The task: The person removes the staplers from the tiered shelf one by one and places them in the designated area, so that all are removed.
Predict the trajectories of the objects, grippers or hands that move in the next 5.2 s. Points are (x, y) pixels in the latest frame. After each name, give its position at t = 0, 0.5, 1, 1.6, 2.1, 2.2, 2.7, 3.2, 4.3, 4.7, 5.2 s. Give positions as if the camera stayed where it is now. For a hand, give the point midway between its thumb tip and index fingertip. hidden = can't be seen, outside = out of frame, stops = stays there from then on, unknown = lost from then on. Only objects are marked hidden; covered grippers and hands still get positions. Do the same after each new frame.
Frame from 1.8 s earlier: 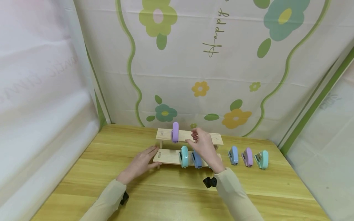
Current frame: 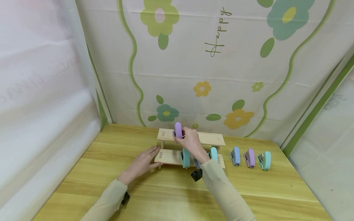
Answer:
purple stapler: (178, 130) (179, 130) (190, 128) (209, 128) (227, 130) (231, 132) (251, 136) (263, 143) (283, 151) (285, 154) (284, 157)
right hand: (177, 136) (179, 136) (189, 134) (210, 133) (229, 135) (233, 136) (253, 142) (266, 149) (287, 157) (289, 159) (289, 162)

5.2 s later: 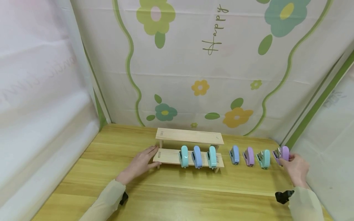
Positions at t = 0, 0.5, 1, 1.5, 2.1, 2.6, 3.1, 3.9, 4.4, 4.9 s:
purple stapler: (283, 155) (281, 157) (281, 159) stops
right hand: (288, 160) (287, 162) (286, 165) (284, 166) (284, 166) (285, 166) (288, 161) (263, 157) (248, 159) (230, 160)

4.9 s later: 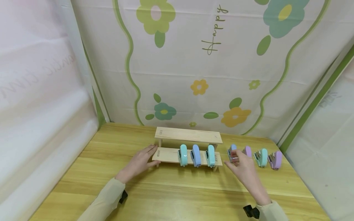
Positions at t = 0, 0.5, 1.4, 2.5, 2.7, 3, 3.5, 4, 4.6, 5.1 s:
mint green stapler: (210, 156) (210, 156) (210, 155) (214, 156) (218, 156) (224, 158) (233, 163) (239, 168) (240, 172) (240, 173)
right hand: (228, 159) (214, 159) (210, 159) (217, 158) (221, 160) (226, 162) (236, 166) (242, 172) (244, 177) (244, 178)

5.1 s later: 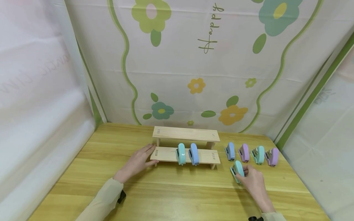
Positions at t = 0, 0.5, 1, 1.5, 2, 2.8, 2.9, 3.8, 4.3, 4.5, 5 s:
blue stapler: (194, 154) (194, 154) (194, 154) (194, 154) (194, 154) (194, 154) (194, 154) (194, 153) (194, 153) (194, 153) (201, 154)
right hand: (241, 175) (241, 176) (240, 177) (240, 176) (239, 169) (215, 158) (213, 158) (194, 157) (194, 157) (195, 157) (203, 158)

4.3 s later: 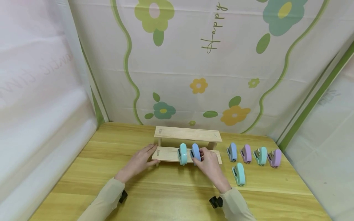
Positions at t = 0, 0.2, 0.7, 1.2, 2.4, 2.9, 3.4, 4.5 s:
blue stapler: (196, 153) (196, 154) (203, 154) (218, 155) (255, 164) (256, 169) (255, 171) (255, 174)
right hand: (196, 157) (197, 157) (205, 159) (222, 159) (258, 170) (261, 174) (259, 176) (260, 179)

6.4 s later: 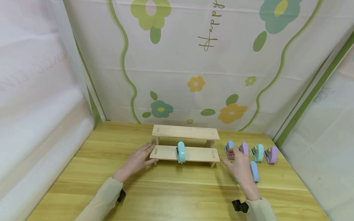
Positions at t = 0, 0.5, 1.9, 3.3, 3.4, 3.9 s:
mint green stapler: (181, 152) (181, 152) (181, 151) (203, 151) (207, 152) (225, 153)
right hand: (225, 156) (203, 156) (179, 156) (203, 155) (207, 155) (227, 157)

